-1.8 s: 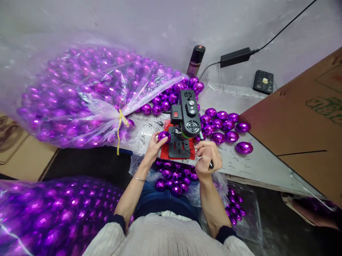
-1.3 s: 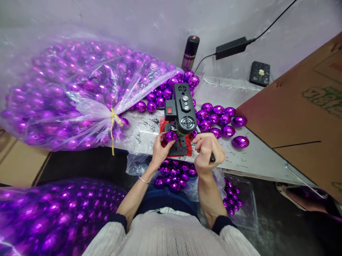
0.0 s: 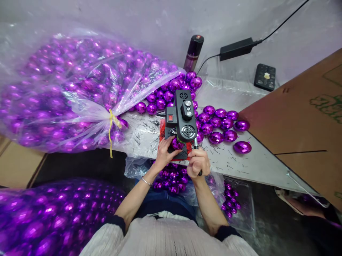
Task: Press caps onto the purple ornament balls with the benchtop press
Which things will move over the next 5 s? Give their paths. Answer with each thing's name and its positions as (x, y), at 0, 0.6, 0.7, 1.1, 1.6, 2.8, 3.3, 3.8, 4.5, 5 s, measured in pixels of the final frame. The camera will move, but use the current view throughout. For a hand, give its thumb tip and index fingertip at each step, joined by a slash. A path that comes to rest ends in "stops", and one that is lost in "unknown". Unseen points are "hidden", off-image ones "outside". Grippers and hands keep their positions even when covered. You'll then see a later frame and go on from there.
black press lever handle: (199, 167) (198, 166) (194, 166) (212, 164) (207, 160) stops
left hand: (181, 150)/(176, 138) (181, 149)/(176, 137) (181, 149)/(176, 137) (179, 150)/(172, 137) (166, 170)/(163, 159) (154, 195)/(146, 202) (135, 200)/(120, 210) (156, 173)/(159, 165) (151, 119)/(151, 117) (156, 116)/(153, 110)
right hand: (196, 162)/(187, 163) (194, 161)/(186, 162) (193, 161)/(185, 163) (207, 150)/(194, 155) (181, 181)/(179, 177) unknown

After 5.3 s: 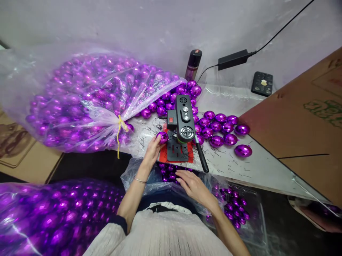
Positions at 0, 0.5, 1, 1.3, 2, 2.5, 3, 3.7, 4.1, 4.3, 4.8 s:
black press lever handle: (203, 159) (203, 159) (203, 159) (202, 163) (197, 166) stops
shiny purple ornament ball: (162, 137) (174, 144) (179, 146) (179, 146) (179, 146) (179, 146) hidden hidden hidden hidden hidden
shiny purple ornament ball: hidden hidden hidden (163, 119) (163, 119) (163, 119) (163, 119) (159, 123) (171, 144) (177, 145) (177, 145)
left hand: (160, 135)/(161, 136) (178, 149)/(172, 139) (183, 152)/(177, 140) (183, 152)/(177, 140) (184, 153)/(177, 141) (184, 152)/(177, 140) (177, 177)/(175, 158) (161, 120)/(160, 120) (176, 148)/(169, 139) (181, 151)/(175, 140) (182, 153)/(177, 140)
right hand: (178, 181)/(172, 174) (176, 186)/(171, 179) (198, 169)/(207, 156) (189, 164)/(191, 156) (196, 164)/(189, 164) (195, 161)/(189, 164) (197, 156)/(191, 163) (195, 157)/(190, 163) (195, 157)/(189, 162) (195, 157)/(189, 163) (194, 159)/(188, 163)

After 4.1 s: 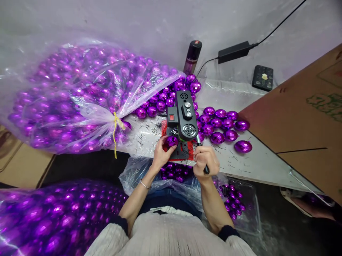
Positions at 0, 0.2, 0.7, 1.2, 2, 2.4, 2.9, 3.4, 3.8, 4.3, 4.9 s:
shiny purple ornament ball: (172, 142) (177, 142) (178, 143) (178, 144) (179, 151) hidden hidden hidden hidden hidden hidden
shiny purple ornament ball: (152, 111) (152, 111) (152, 111) (152, 111) (152, 111) (152, 111) (154, 111) (156, 117) (162, 132) (175, 140) (179, 143)
left hand: (176, 145)/(168, 136) (181, 148)/(175, 137) (182, 150)/(177, 137) (182, 151)/(177, 138) (181, 160)/(179, 147) (161, 134)/(159, 126) (157, 112)/(153, 107) (160, 117)/(155, 112) (162, 131)/(160, 129) (179, 146)/(172, 137) (182, 149)/(176, 137)

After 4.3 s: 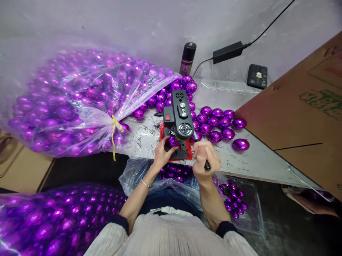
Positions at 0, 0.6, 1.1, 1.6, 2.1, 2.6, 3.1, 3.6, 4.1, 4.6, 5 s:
black press lever handle: (206, 162) (203, 165) (197, 165) (197, 165) (206, 163) (201, 165) (201, 165) (206, 163) (205, 164) (201, 165) (197, 165)
shiny purple ornament ball: (173, 141) (177, 143) (176, 143) (176, 143) (177, 144) (168, 176) hidden hidden hidden hidden hidden
shiny purple ornament ball: (138, 114) (138, 114) (138, 114) (138, 114) (138, 114) (138, 114) (144, 118) (171, 141) (176, 143) stops
left hand: (177, 147)/(170, 137) (180, 149)/(174, 138) (181, 150)/(174, 138) (181, 150)/(175, 138) (180, 150)/(175, 138) (158, 139)/(150, 129) (144, 115)/(143, 116) (175, 145)/(168, 135) (179, 150)/(173, 137) stops
right hand: (198, 149)/(192, 159) (196, 153)/(190, 159) (195, 160)/(187, 162) (195, 161)/(187, 162) (198, 151)/(191, 159) (197, 154)/(190, 161) (196, 154)/(189, 161) (199, 148)/(192, 159) (197, 151)/(191, 159) (196, 155)/(189, 161) (196, 160)/(187, 161)

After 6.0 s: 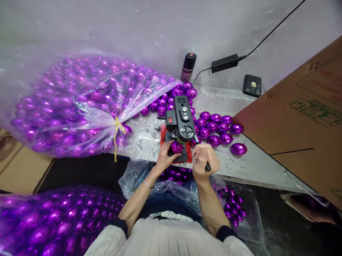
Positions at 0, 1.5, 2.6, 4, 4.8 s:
black press lever handle: (206, 164) (201, 166) (200, 166) (204, 164) (200, 167)
shiny purple ornament ball: (145, 111) (153, 127) (177, 146) (177, 148) hidden
left hand: (180, 154)/(175, 142) (153, 125)/(154, 125) (180, 152)/(175, 140) (180, 156)/(175, 143) (140, 112)/(137, 110)

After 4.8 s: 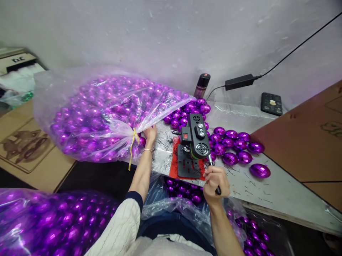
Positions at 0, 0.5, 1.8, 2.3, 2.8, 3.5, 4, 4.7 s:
black press lever handle: (216, 186) (217, 186) (217, 186) (217, 186) (213, 186) (211, 185) (225, 185) (218, 185)
shiny purple ornament ball: hidden (166, 143) (179, 158) (189, 161) (189, 161) (189, 161) (186, 169) hidden
left hand: (154, 123)/(152, 121) (164, 138)/(166, 139) (184, 163)/(177, 153) (192, 167)/(187, 154) (193, 167)/(187, 154) (193, 167)/(187, 155) (191, 179)/(184, 162) (159, 148)/(153, 140)
right hand: (212, 174)/(203, 180) (211, 174)/(204, 180) (212, 174)/(204, 180) (212, 175)/(204, 179) (211, 178)/(202, 180) (209, 180)/(199, 180) (217, 170)/(209, 178) (214, 173)/(206, 180)

